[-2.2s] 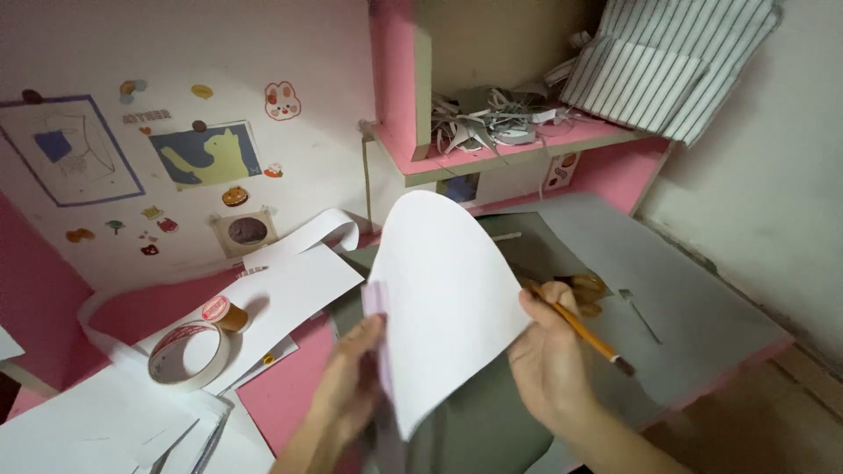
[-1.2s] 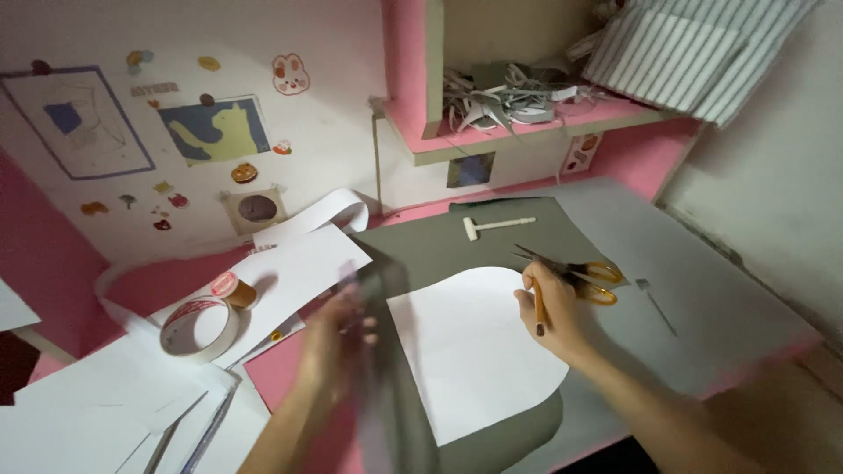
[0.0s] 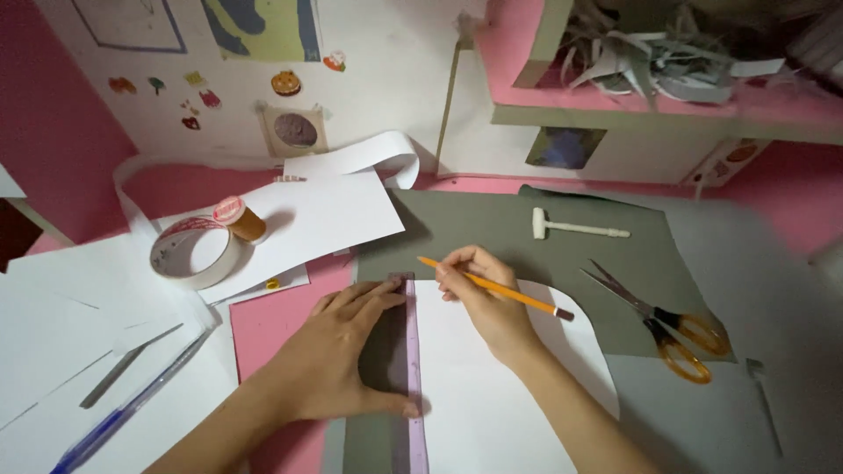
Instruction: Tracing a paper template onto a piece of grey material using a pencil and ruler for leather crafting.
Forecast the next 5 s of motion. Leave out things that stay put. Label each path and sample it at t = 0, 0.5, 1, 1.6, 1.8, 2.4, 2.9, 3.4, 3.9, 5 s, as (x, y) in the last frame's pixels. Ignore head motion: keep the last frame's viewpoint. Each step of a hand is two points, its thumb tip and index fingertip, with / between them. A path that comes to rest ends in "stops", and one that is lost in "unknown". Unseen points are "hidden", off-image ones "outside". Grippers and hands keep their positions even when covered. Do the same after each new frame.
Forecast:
orange pencil: (497, 288) (494, 229) (506, 238) (504, 240) (503, 242) (500, 240) (482, 253) (473, 264) (478, 380) (482, 402)
translucent purple ruler: (407, 388) (394, 379) (392, 377) (390, 384) (391, 386) (391, 385) (391, 381) (390, 388) (390, 405) (363, 422)
left hand: (419, 418)/(406, 297) (398, 434)/(396, 296) (397, 435)/(392, 298) (396, 437)/(392, 296) (395, 437)/(393, 297) (399, 436)/(393, 297) (402, 434)/(396, 294) (401, 432)/(395, 296) (399, 436)/(394, 301) (366, 434)/(388, 317)
right hand: (441, 267)/(444, 273) (453, 257)/(449, 259) (450, 258)/(456, 259) (447, 258)/(442, 271) (446, 259)/(443, 271) (441, 260)/(437, 269) (424, 268)/(422, 279) (418, 275)/(416, 283) (415, 406)/(417, 420) (446, 359)/(436, 341)

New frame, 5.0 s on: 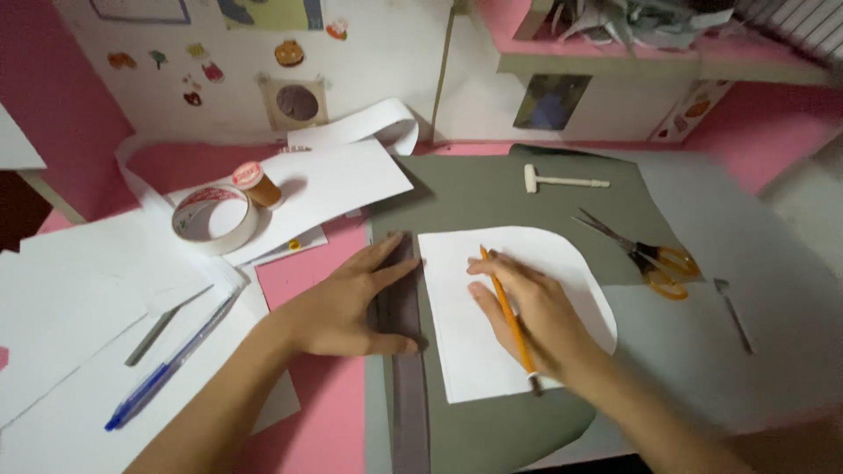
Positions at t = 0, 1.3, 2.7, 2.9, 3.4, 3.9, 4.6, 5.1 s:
white rounded paper template: (511, 311) (491, 327) (493, 305) stops
orange pencil: (510, 319) (533, 270) (556, 254) (545, 236) (464, 224) (456, 191) (452, 194) (438, 206)
translucent purple ruler: (406, 349) (367, 281) (416, 329) (413, 324) (408, 314) stops
left hand: (413, 354)/(415, 261) (394, 266)/(387, 245) (439, 359)/(408, 256) (440, 359)/(399, 256) (431, 369)/(393, 252) (396, 351)/(391, 263) (426, 367)/(391, 255) (428, 368)/(392, 250)
right hand: (474, 288)/(464, 273) (514, 267)/(519, 239) (583, 231)/(571, 230) (536, 217)/(561, 210) (414, 211)/(414, 205) (415, 210)/(411, 225) (413, 212)/(408, 230) (403, 221)/(406, 232)

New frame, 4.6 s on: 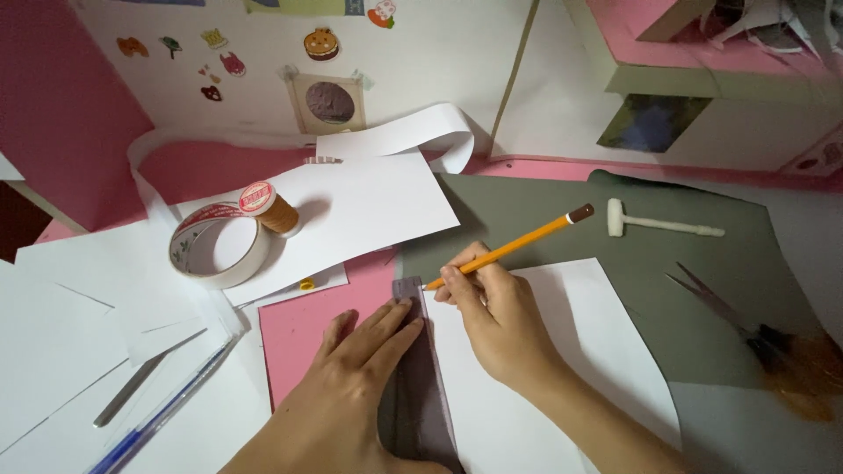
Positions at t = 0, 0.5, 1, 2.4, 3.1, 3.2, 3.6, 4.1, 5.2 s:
orange pencil: (507, 249) (487, 266) (511, 349) (609, 369) (569, 388) (566, 386) (562, 386) (560, 393) (558, 397)
translucent purple ruler: (424, 395) (425, 405) (427, 418) (401, 440) (391, 432) stops
left hand: outside/(417, 321) outside/(419, 316) outside/(417, 324) outside/(443, 329) (424, 413)/(438, 344) (427, 411)/(435, 343) stops
right hand: (451, 270)/(444, 288) (437, 283)/(440, 294) (451, 366)/(458, 388) (567, 316)/(530, 329) (464, 360)/(505, 387) (474, 352)/(519, 388) (472, 352)/(514, 393) (471, 358)/(509, 399) (470, 368)/(510, 407)

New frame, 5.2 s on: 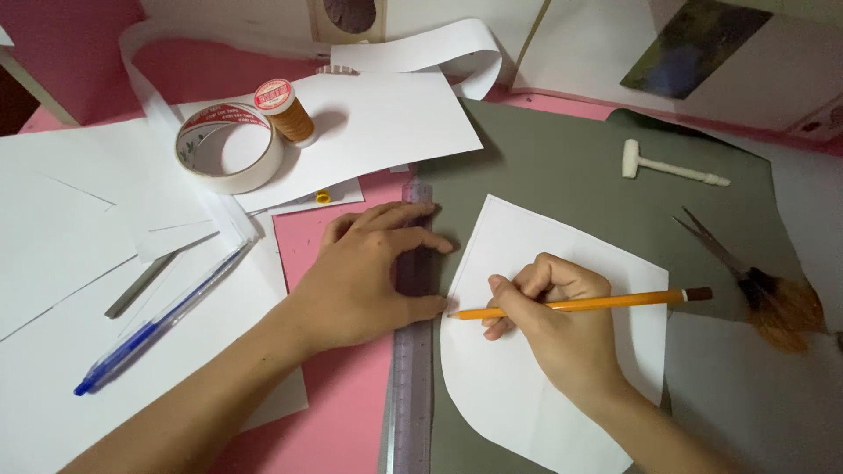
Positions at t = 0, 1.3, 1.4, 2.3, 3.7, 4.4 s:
orange pencil: (580, 304) (573, 314) (574, 314) (571, 318) (563, 324) (566, 323)
right hand: (493, 280)/(532, 313) (486, 301)/(532, 329) (488, 302)/(533, 331) (490, 315)/(538, 340) (487, 327)/(537, 352) (489, 322)/(538, 347)

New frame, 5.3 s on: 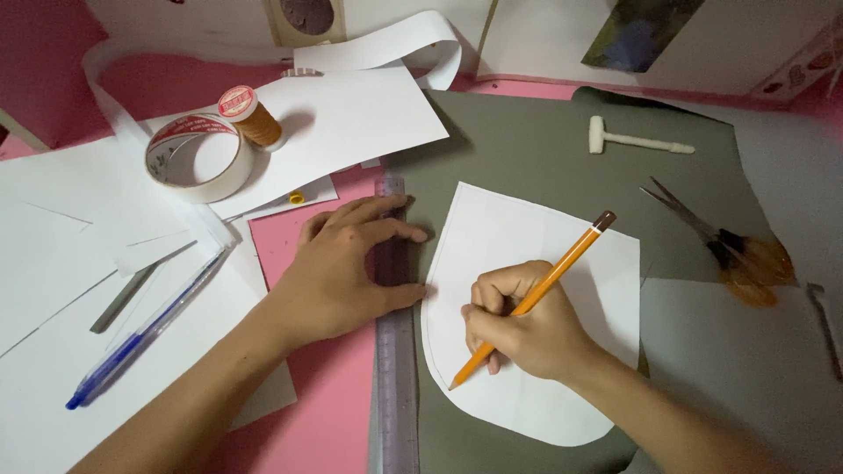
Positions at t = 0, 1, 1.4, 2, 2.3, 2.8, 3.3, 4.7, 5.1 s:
white rounded paper template: (532, 315) (532, 315) (532, 315) (532, 315) (533, 316) (522, 287) (610, 228) (552, 283) (552, 283)
orange pencil: (532, 300) (530, 302) (528, 304) (563, 217) (516, 218) (613, 170) (782, 329) (588, 219) (583, 216)
translucent purple ruler: (395, 319) (395, 319) (395, 319) (370, 316) (356, 313) (313, 331) (349, 322) (444, 290) (443, 269)
left hand: (428, 298)/(425, 242) (430, 296)/(426, 241) (430, 296)/(426, 242) (391, 268)/(362, 177) (352, 260)/(336, 177) (341, 246)/(338, 185) (378, 226)/(376, 220) (454, 340)/(476, 248) (461, 274)/(456, 216)
right hand: (465, 316)/(513, 329) (472, 325)/(523, 325) (477, 331)/(523, 325) (491, 256)/(519, 202) (478, 292)/(508, 206) (535, 184)/(572, 161) (705, 259)/(775, 288) (498, 183)/(519, 215) (499, 183)/(512, 215)

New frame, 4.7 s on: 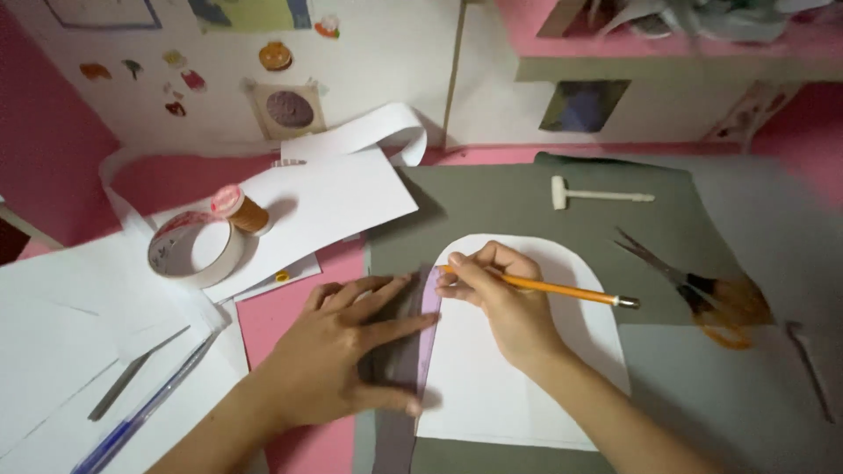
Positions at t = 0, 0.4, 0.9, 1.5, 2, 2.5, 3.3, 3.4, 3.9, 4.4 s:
orange pencil: (537, 286) (532, 284) (533, 284) (537, 286) (537, 279) (533, 293) (525, 296) (524, 296) (524, 298) (518, 306)
translucent purple ruler: (410, 362) (407, 342) (417, 336) (404, 341) stops
left hand: (420, 412)/(437, 320) (424, 346)/(418, 291) (421, 414)/(417, 280) (408, 446)/(415, 297) (404, 443)/(411, 295) stops
right hand: (454, 257)/(476, 285) (455, 257)/(469, 286) (484, 241)/(466, 275) (503, 240)/(462, 290) (456, 265)/(472, 295) (450, 266)/(454, 285) (454, 268)/(471, 307) (451, 268)/(472, 310) (452, 269)/(473, 307) (441, 296)/(469, 332)

